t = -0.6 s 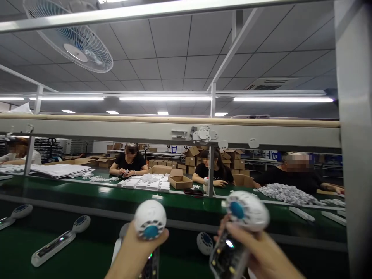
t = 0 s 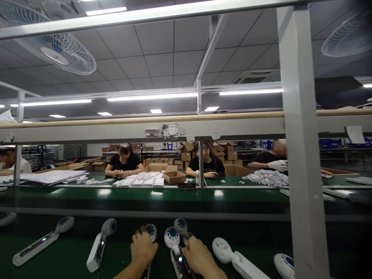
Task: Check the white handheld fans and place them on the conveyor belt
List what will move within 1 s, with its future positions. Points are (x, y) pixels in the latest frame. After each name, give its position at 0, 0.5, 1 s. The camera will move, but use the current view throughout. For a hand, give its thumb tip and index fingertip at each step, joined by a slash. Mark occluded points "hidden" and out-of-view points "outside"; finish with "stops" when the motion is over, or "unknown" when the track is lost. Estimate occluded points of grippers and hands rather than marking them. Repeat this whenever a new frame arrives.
white handheld fan: (148, 250) (129, 251) (129, 251)
white handheld fan: (177, 254) (159, 249) (159, 249)
white handheld fan: (184, 233) (171, 237) (180, 226)
white handheld fan: (237, 261) (214, 257) (214, 234)
left hand: (155, 237)/(150, 227) (200, 235)/(195, 229) (188, 216)/(187, 217)
right hand: (183, 244)/(185, 248) (216, 254)/(219, 242) (210, 223)/(212, 230)

